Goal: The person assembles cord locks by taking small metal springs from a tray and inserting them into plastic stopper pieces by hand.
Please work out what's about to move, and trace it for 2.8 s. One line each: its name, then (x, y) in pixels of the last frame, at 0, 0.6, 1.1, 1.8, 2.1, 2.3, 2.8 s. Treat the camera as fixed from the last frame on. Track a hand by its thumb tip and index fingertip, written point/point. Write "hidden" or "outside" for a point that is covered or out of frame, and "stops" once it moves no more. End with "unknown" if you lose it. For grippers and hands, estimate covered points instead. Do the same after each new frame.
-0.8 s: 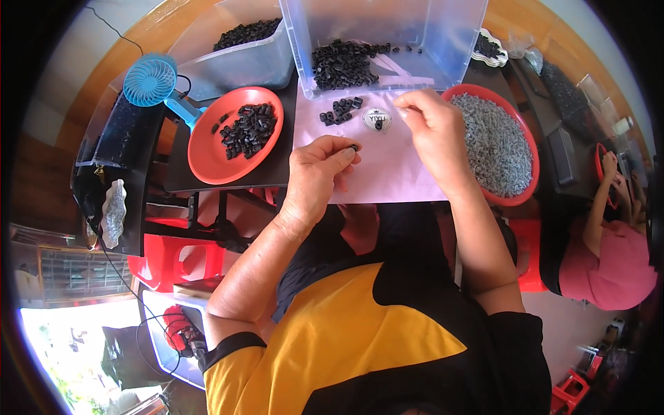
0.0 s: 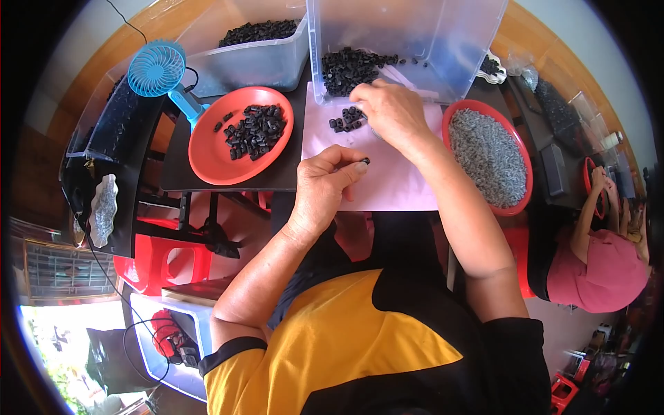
handful of black plastic stoppers: (348, 79) (351, 78) (340, 93) (362, 120) (352, 126) (345, 127) (354, 133)
right hand: (362, 104)/(358, 102) (373, 71)/(363, 63) (340, 89)/(337, 82) (367, 108)/(365, 104) (358, 117)/(357, 114) (341, 106)/(341, 104) (357, 114)/(346, 113)

